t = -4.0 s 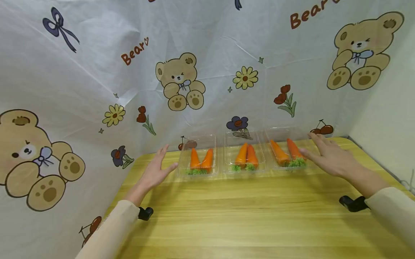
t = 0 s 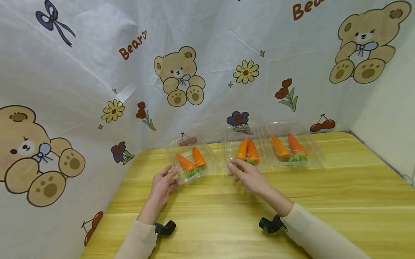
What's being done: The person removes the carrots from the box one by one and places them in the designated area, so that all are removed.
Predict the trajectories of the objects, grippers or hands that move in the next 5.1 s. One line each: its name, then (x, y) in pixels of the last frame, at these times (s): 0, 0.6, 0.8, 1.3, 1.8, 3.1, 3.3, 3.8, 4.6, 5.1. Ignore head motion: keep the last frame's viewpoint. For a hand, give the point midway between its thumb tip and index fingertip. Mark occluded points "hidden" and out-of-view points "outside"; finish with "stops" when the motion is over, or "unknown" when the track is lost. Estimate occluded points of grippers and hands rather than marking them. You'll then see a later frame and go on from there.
clear plastic clamshell box: (191, 158) (187, 161) (187, 162) (187, 164) (186, 167) (184, 170) (184, 171) (183, 172) stops
orange toy carrot with green leaves: (198, 159) (194, 160) (194, 160) (194, 161) (192, 163) (189, 169) (188, 169) (187, 171) stops
left hand: (176, 166) (176, 170) (175, 171) (176, 177) (181, 181) (157, 181) (153, 180) stops
right hand: (230, 165) (218, 174) (213, 177) (207, 180) (203, 182) (207, 188) (208, 188) (209, 188) (208, 186) (206, 195)

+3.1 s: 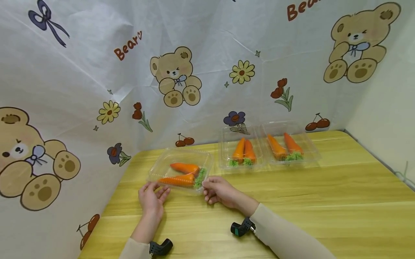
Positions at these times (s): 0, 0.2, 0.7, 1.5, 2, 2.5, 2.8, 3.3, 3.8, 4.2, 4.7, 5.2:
left hand: (155, 182) (150, 181) stops
right hand: (205, 188) (205, 188) (207, 188) (206, 186) (204, 195) (204, 191) (204, 190) (204, 188) (204, 187) (203, 185) (204, 184) (203, 175)

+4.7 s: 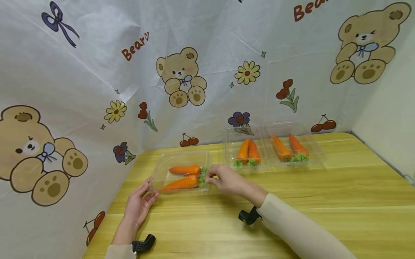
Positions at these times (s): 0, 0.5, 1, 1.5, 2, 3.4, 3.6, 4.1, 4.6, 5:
clear plastic clamshell box: (182, 171) (182, 171) (182, 169) (183, 166) (184, 162) stops
right hand: (209, 184) (207, 175) (205, 153) (203, 135) (205, 126) (211, 130) (210, 133) (211, 132) (212, 131) (203, 133)

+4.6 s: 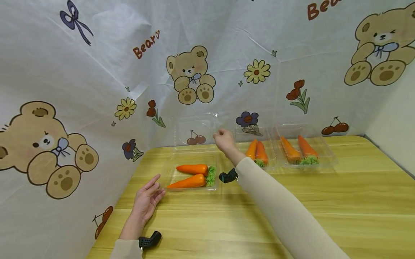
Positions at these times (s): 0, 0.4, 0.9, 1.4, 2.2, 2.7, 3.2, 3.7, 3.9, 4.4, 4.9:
orange toy carrot with green leaves: (195, 169) (195, 169) (195, 169) (195, 169) (194, 170) (193, 170) (192, 168) (193, 162) (192, 158) (195, 160) (202, 164)
right hand: (220, 131) (210, 132) (195, 150) (196, 161) (195, 168) (195, 170) (194, 169) (192, 162) (192, 158) (194, 160) (201, 164)

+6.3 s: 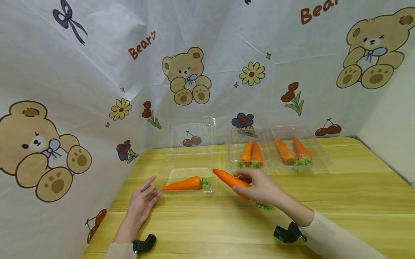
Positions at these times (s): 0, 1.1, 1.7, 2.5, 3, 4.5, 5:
orange toy carrot with green leaves: (235, 184) (269, 188) (286, 185) (306, 184) (318, 178) (345, 169) (342, 172)
right hand: (235, 183) (269, 187) (284, 184) (304, 182) (319, 176) (351, 167) (349, 171)

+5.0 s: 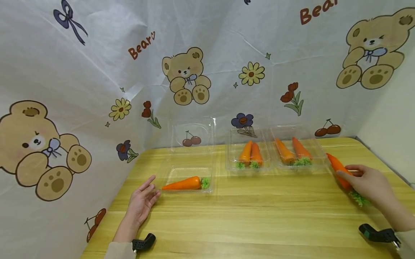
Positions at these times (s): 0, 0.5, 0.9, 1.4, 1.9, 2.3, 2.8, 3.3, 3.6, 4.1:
right hand: (349, 171) (345, 172) (345, 171) (345, 170) (347, 169) (347, 165) (337, 161) (321, 161) (310, 163) (289, 165)

